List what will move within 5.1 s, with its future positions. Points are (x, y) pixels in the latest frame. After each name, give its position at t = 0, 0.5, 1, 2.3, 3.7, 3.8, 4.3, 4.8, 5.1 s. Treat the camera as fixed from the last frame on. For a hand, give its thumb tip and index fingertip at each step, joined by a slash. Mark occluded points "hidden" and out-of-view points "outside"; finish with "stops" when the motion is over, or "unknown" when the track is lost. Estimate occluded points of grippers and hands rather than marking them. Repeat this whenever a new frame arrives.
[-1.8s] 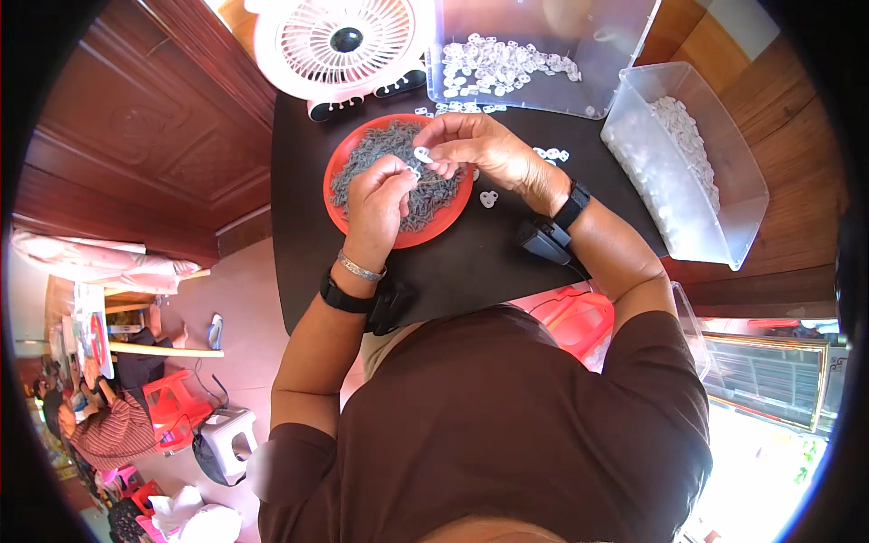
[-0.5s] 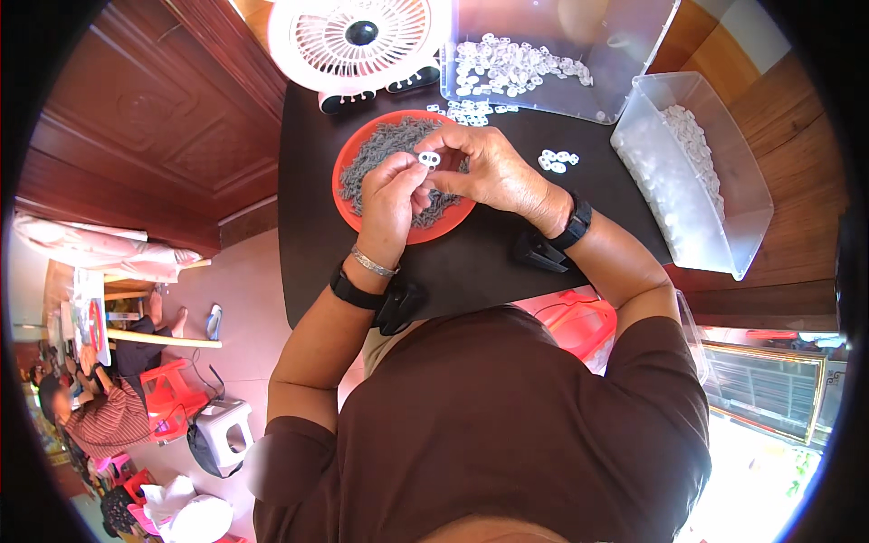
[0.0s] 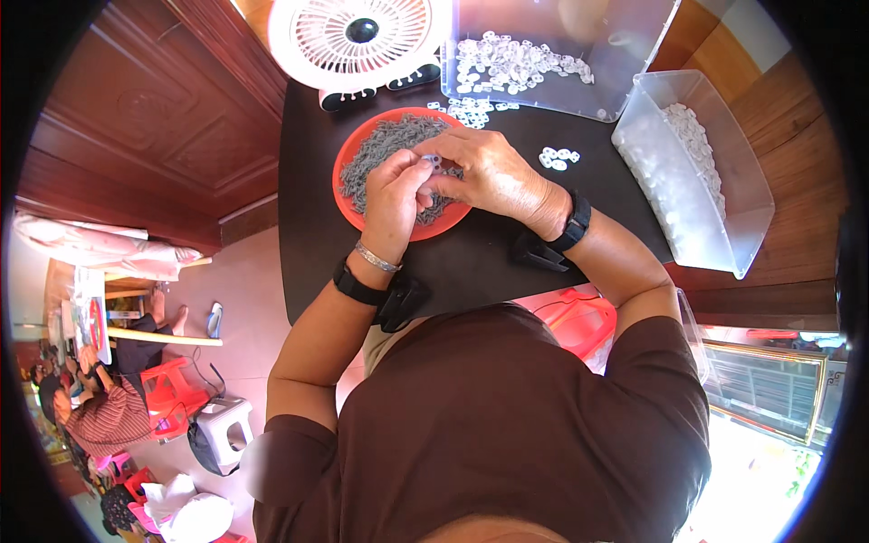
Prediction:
left hand: (421, 157)/(431, 170) (417, 159)/(433, 174) (414, 155)/(429, 168) (410, 155)/(422, 170) (416, 152)/(423, 169) (416, 152)/(423, 170) (423, 156)/(427, 164) (418, 156)/(421, 167) (401, 146)/(406, 163)
right hand: (433, 183)/(420, 152) (436, 180)/(427, 160) (429, 176)/(423, 151) (556, 118)/(559, 103) (520, 140)/(527, 132) (517, 137)/(523, 127) (420, 147)/(416, 147) (417, 145)/(411, 143) (436, 162)/(431, 152)

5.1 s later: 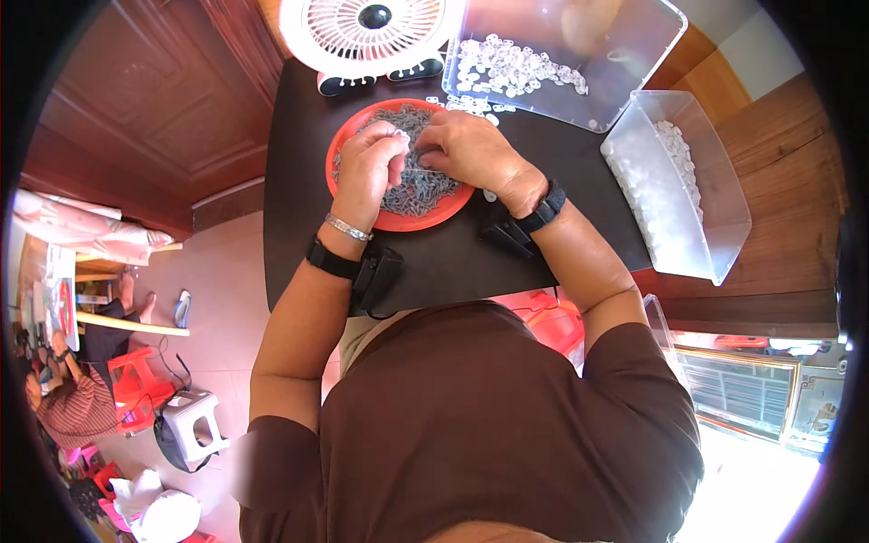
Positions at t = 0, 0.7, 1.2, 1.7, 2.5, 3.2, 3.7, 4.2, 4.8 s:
clear plastic cord-lock insert: (403, 137) (405, 137) (412, 139) (418, 144) (405, 140) (421, 150) stops
left hand: (401, 135)/(404, 153) (402, 138)/(406, 154) (410, 142)/(412, 152) (414, 144)/(423, 155) (403, 141)/(410, 154) (416, 149)/(419, 164) stops
right hand: (431, 156)/(426, 146) (428, 141)/(434, 137) (430, 125)/(432, 137) (424, 129)/(430, 143) (421, 154)/(417, 153) (425, 136)/(433, 150) stops

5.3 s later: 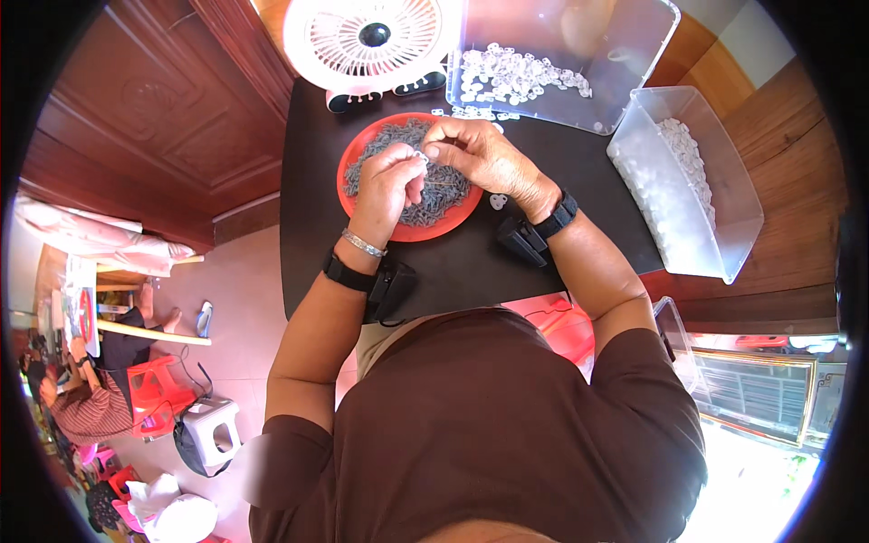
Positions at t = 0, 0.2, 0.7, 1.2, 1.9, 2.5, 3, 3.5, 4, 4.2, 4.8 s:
left hand: (418, 157)/(423, 175) (421, 159)/(426, 177) (410, 151)/(413, 168) (410, 152)/(413, 171) (400, 147)/(410, 160) (399, 151)/(408, 164) (408, 153)/(418, 165) (410, 155)/(420, 163) (400, 151)/(410, 161) (403, 152)/(413, 161) (416, 159)/(420, 172)
right hand: (431, 150)/(429, 154) (431, 152)/(433, 157) (493, 97)/(494, 101) (494, 144)/(492, 134) (429, 161)/(427, 157) (435, 144)/(421, 135) (428, 150)/(414, 145) (429, 149)/(418, 142) (432, 148)/(428, 140) stops

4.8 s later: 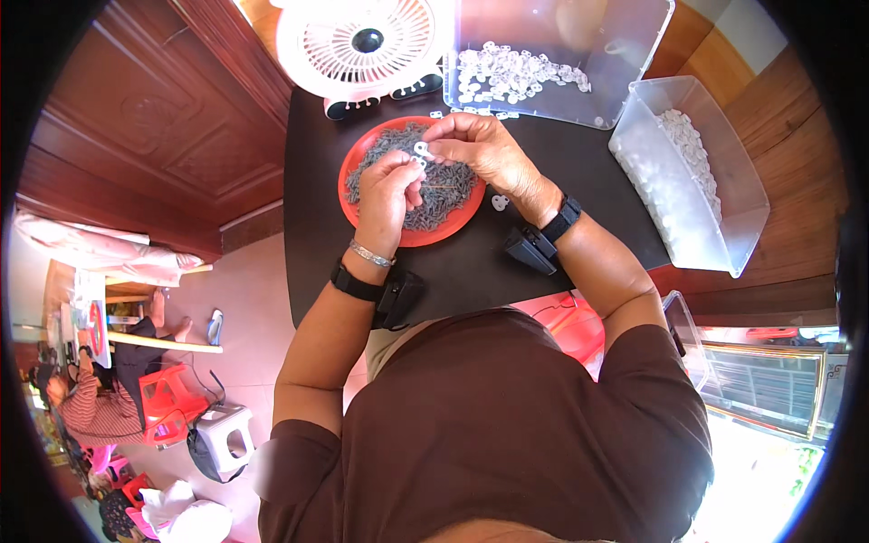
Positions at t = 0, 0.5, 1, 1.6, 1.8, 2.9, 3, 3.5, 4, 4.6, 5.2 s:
clear plastic cord-lock insert: hidden hidden hidden hidden hidden hidden hidden hidden (515, 131) (514, 129) (431, 157)
left hand: (416, 163)/(420, 176) (415, 163)/(419, 176) (414, 163)/(420, 174) (412, 160)/(424, 170) (414, 161)/(427, 169) (395, 157)/(414, 167) (399, 157)/(417, 166) (405, 159)/(421, 170) (409, 158)/(424, 172) (410, 161)/(428, 174) (425, 164)/(435, 173)
right hand: (433, 147)/(426, 140) (434, 147)/(427, 140) (426, 166)/(421, 150) (423, 183)/(416, 156) (420, 183)/(413, 154) (473, 108)/(477, 87) (586, 53)/(597, 42) (511, 103)/(508, 101) (529, 115)/(521, 111) (518, 135)/(519, 129) (437, 153)/(433, 149)

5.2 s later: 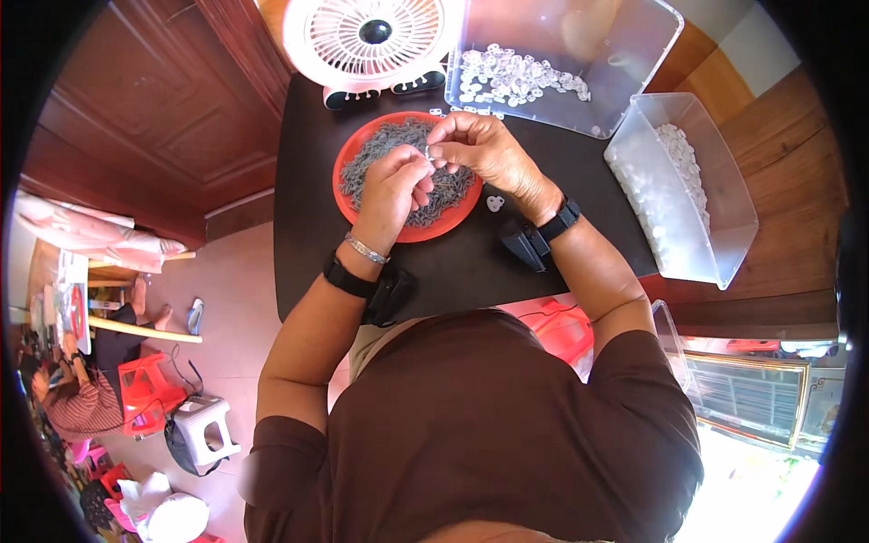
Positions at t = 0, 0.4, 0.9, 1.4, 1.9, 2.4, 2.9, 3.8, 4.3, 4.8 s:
clear plastic cord-lock insert: (429, 153) (421, 153) (417, 150) (411, 151) (396, 144) (405, 151) (414, 155) (423, 159) (401, 147) (399, 144)
left hand: (422, 160)/(432, 169) (426, 163)/(432, 173) (413, 153)/(422, 168) (406, 150)/(413, 162) (391, 145)/(398, 158) (400, 152)/(404, 164) (410, 155)/(414, 169) (416, 159)/(424, 169) (394, 147)/(402, 156) (392, 144)/(403, 155)
right hand: (436, 150)/(432, 146) (428, 152)/(426, 145) (425, 160)/(417, 149) (427, 173)/(421, 157) (430, 185)/(426, 180) (435, 159)/(428, 158) (435, 139)/(445, 158) (425, 155)/(433, 168) (433, 159)/(442, 168) (428, 205)/(428, 197)

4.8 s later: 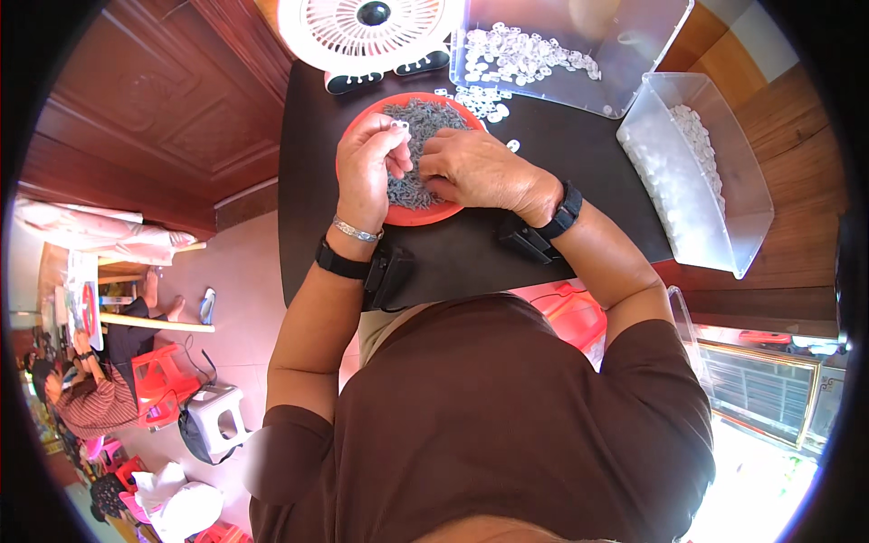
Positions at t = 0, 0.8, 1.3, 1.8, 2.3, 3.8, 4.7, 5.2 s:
clear plastic cord-lock insert: (402, 126) (405, 128) (429, 139) (428, 144) (417, 135) hidden (431, 145) hidden
left hand: (394, 126)/(406, 137) (401, 128)/(406, 139) (423, 139)/(428, 149) (420, 143)/(427, 156) (412, 135)/(417, 147) unknown
right hand: (435, 188)/(435, 180) (432, 156)/(436, 155) (439, 121)/(452, 147) (429, 140)/(436, 155) (440, 126)/(438, 133) (443, 141)/(444, 148) (454, 105)/(458, 126) (496, 119)/(497, 108)

